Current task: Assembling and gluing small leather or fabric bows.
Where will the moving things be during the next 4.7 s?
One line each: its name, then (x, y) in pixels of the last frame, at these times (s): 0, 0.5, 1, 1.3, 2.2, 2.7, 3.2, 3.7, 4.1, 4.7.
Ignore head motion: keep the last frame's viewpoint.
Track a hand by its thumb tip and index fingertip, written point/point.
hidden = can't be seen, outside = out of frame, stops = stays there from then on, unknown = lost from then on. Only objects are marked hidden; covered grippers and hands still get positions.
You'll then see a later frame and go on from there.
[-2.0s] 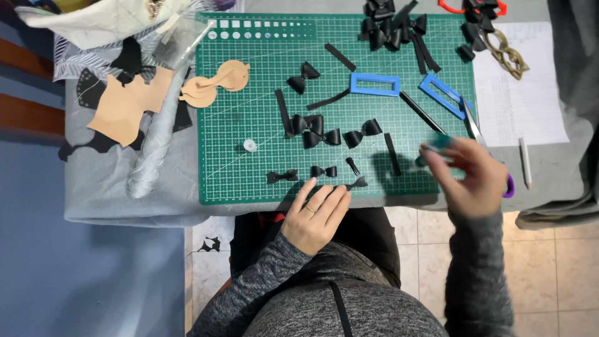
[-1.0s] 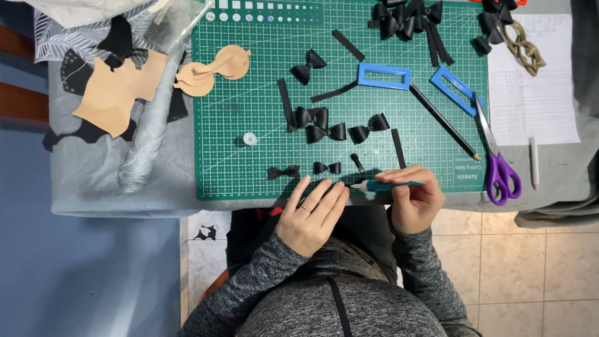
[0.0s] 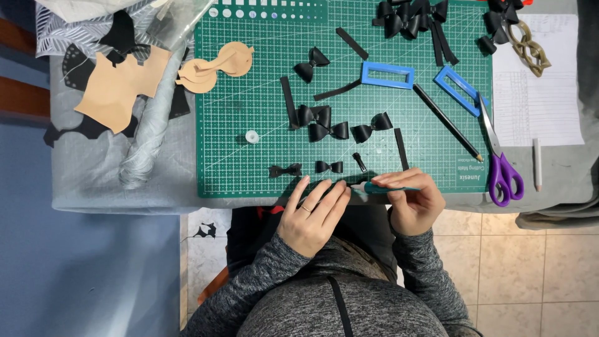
teal glue tube: (384, 188) (385, 188) (385, 188) (386, 188) (387, 188) (449, 148) (445, 142) stops
small black leather bow cutout: (355, 190) (355, 190) (355, 190) (355, 190) (355, 190) (355, 190) (354, 196) (357, 184) (349, 175) (340, 171)
left hand: (344, 197)/(350, 189) (343, 198)/(350, 188) (344, 196)/(350, 188) (344, 197)/(348, 189) (345, 195)/(350, 189) (340, 201)/(348, 193) (340, 193)/(347, 190) (340, 182)/(340, 178) (336, 169)/(332, 163) (328, 164)/(320, 166)
right hand: (391, 189)/(390, 187) (393, 188)/(392, 186) (395, 187)/(395, 186) (397, 186)/(396, 185) (392, 187)/(393, 185) (462, 133)/(459, 122) (451, 133)/(456, 117) (365, 182)/(367, 173) (360, 169)/(363, 161) (351, 166)/(356, 159)

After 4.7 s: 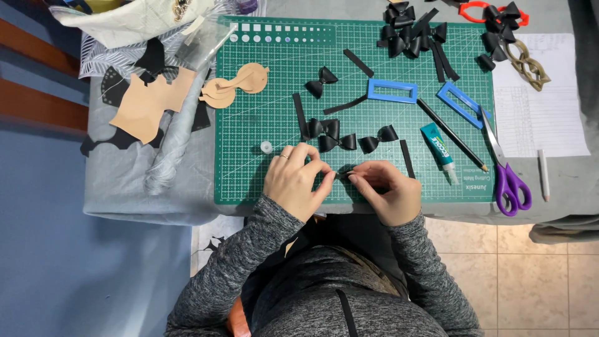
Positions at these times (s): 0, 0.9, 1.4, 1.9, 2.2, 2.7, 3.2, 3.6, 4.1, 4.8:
left hand: (331, 172)/(323, 175) (330, 169)/(320, 173) (330, 168)/(320, 173) (330, 169)/(320, 173) (330, 170)/(320, 174) (331, 171)/(322, 169) (338, 186)/(335, 172) (348, 204)/(333, 170) (354, 216)/(336, 171) (351, 215)/(336, 174)
right hand: (352, 175)/(356, 168) (351, 174)/(354, 160) (352, 174)/(353, 156) (348, 175)/(352, 160) (351, 174)/(348, 172) (353, 176)/(345, 173) (356, 184)/(343, 178) stops

